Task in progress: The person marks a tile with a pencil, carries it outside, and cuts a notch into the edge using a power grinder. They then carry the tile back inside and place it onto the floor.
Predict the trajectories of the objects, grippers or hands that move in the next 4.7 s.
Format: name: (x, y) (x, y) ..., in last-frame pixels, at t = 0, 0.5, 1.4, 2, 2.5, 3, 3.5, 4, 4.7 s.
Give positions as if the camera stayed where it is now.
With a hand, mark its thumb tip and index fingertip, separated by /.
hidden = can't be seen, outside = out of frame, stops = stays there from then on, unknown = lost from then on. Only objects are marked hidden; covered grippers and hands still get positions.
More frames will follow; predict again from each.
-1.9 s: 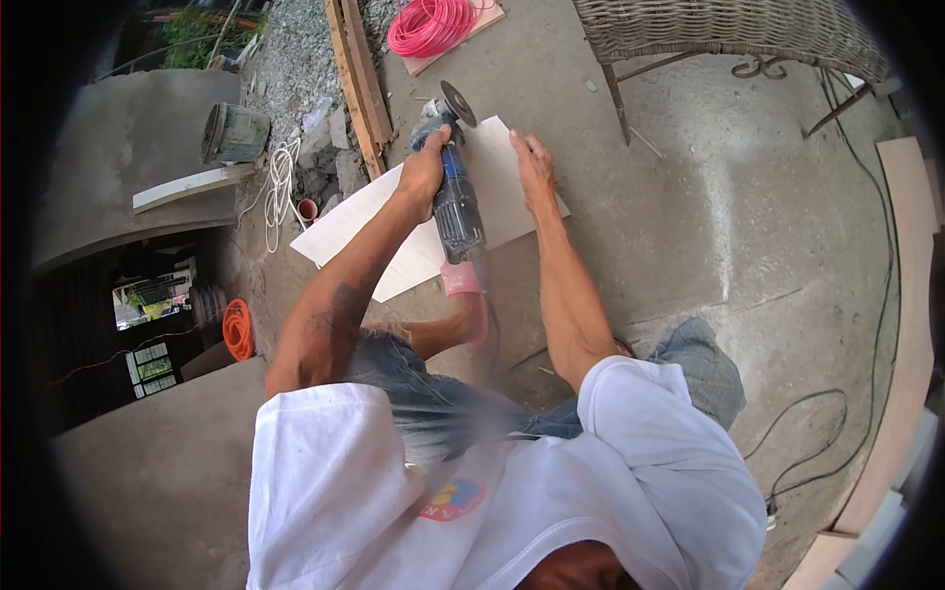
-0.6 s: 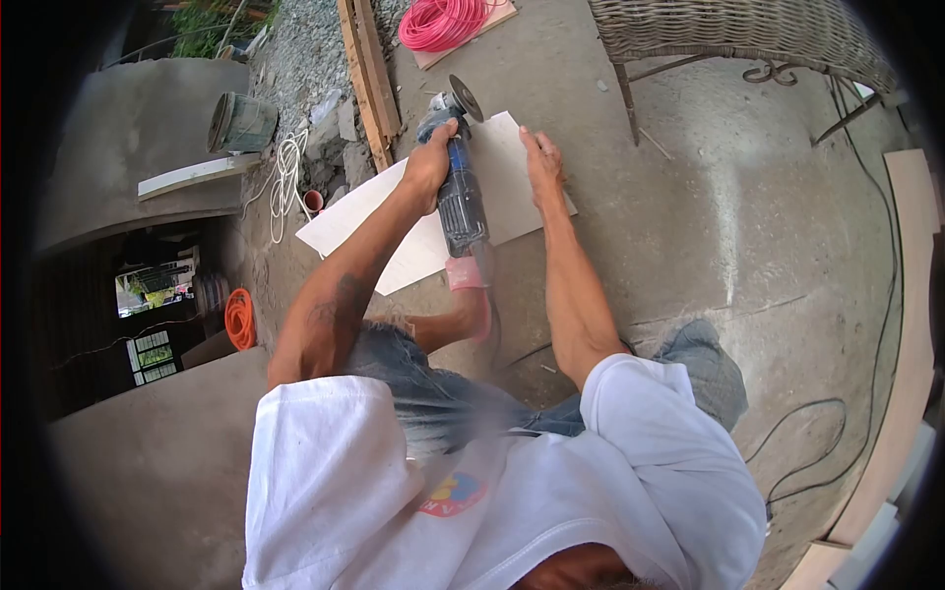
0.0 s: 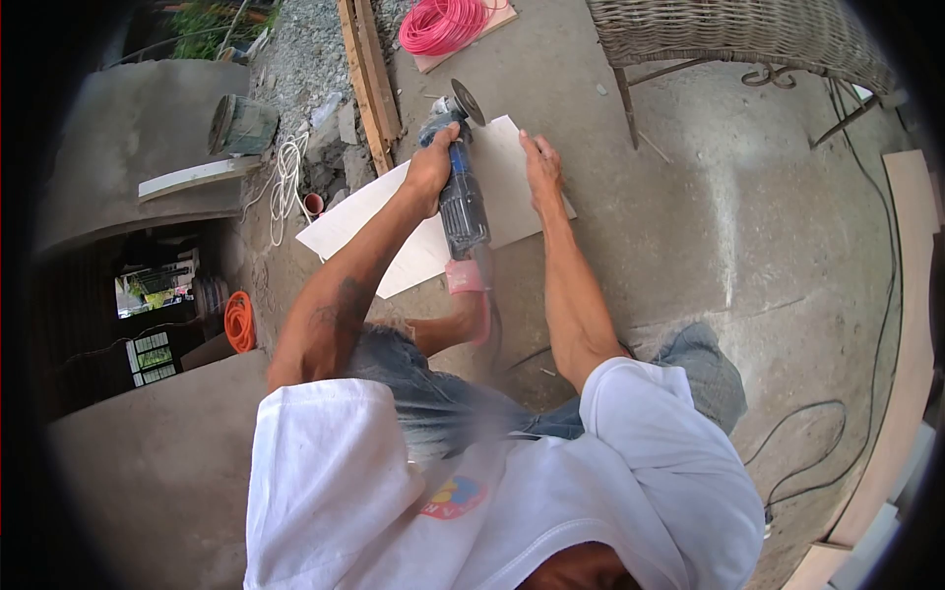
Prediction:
right hand: (526, 133)/(525, 148) (524, 133)/(524, 145) (522, 134)/(524, 150) (523, 133)/(526, 148) (525, 134)/(525, 152) (523, 134)/(528, 142) (498, 150)/(520, 147) (484, 158)/(523, 145) (479, 163)/(528, 142)

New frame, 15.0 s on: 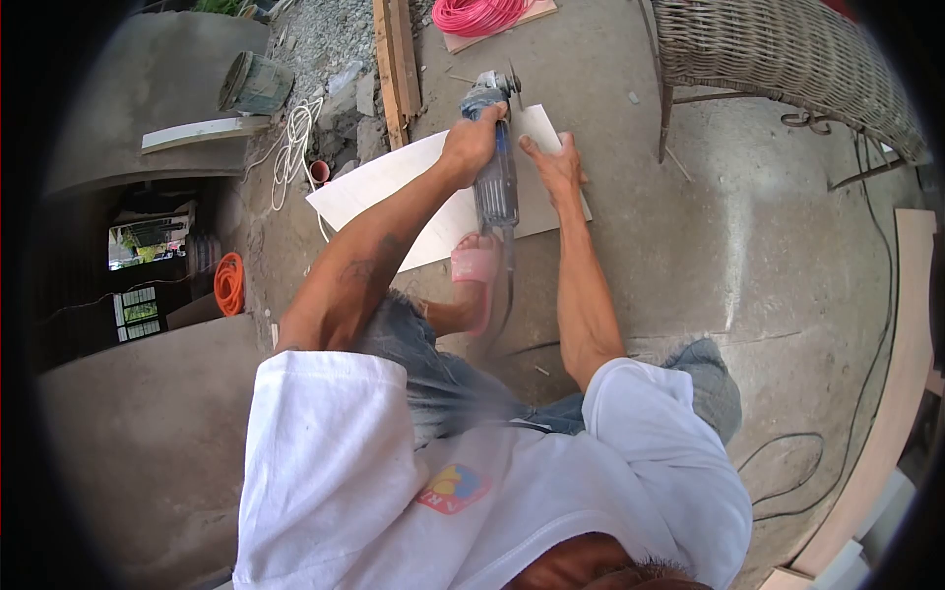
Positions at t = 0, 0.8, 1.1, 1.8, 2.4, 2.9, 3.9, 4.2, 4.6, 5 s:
angle grinder: (493, 147) (490, 148) (493, 148) (488, 151) (478, 154) (481, 153) (461, 144) (449, 169) (431, 174) (422, 158)
left hand: (499, 109)/(488, 137) (496, 111)/(486, 137) (499, 109)/(491, 136) (493, 109)/(489, 138) (486, 109)/(485, 139) (492, 108)/(486, 139) (455, 97)/(467, 123) (449, 124)/(460, 155) (441, 135)/(451, 168) (437, 129)/(431, 142)
right hand: (512, 143)/(551, 140) (514, 142)/(550, 140) (514, 143)/(549, 140) (519, 139)/(550, 138) (555, 124)/(556, 134) (557, 123)/(556, 131) (557, 117)/(555, 128) (556, 112)/(561, 127) (549, 115)/(568, 129) (455, 163)/(427, 189)

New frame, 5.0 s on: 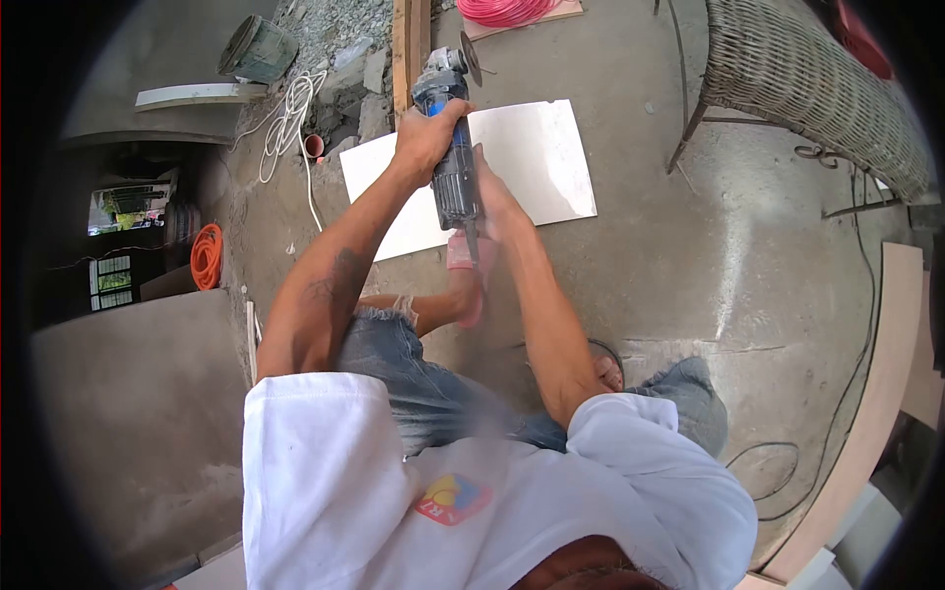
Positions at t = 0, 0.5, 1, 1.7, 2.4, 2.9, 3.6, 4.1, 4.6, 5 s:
angle grinder: (449, 136) (433, 148) (425, 139) (567, 250) (749, 311) (747, 315) (684, 233) hidden hidden hidden
large white floor tile: (471, 174) (471, 174) (471, 174) (471, 174) (473, 170) (467, 174) (459, 190) (190, 313) (154, 349) (132, 248)
left hand: (467, 108)/(456, 121) (449, 119)/(419, 125) (440, 106)/(410, 110) (594, 236)/(592, 246) (517, 217)/(503, 211) (410, 208)/(399, 218) (358, 194)/(359, 210) (227, 387)/(239, 407) (198, 501)/(213, 514) (149, 376)/(163, 398)
right hand: (478, 146)/(442, 169) (471, 185)/(439, 225) (466, 175)/(420, 220) (550, 299)/(556, 290) (700, 330)/(721, 334) (677, 315)/(695, 306) (575, 139)/(577, 154) (139, 135)/(163, 129) (141, 190)/(152, 197) (129, 155)/(137, 158)

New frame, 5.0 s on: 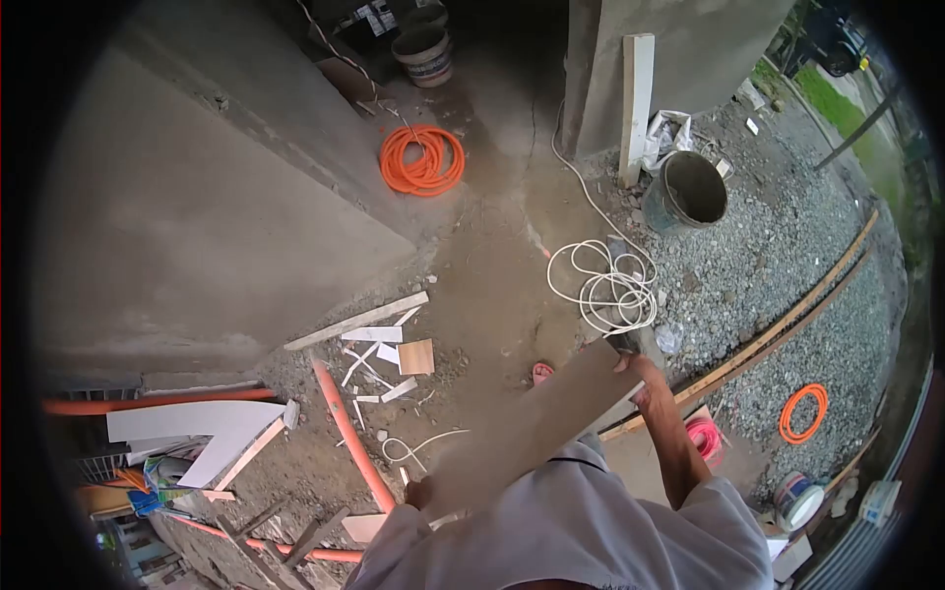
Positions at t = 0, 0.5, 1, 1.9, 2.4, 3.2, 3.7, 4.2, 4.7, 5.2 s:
large white floor tile: (524, 432) (471, 46) outside outside outside outside outside (353, 3) (351, 15) (351, 16)
left hand: (431, 482)/(420, 488) (448, 245)/(452, 262) (422, 25)/(436, 35) outside outside outside outside (351, 23)/(354, 26) (357, 37)/(351, 42) (350, 38)/(350, 43)
right hand: (616, 369)/(607, 355) outside outside outside outside outside outside (375, 6)/(377, 5) (369, 18)/(370, 16) (366, 21)/(368, 19)

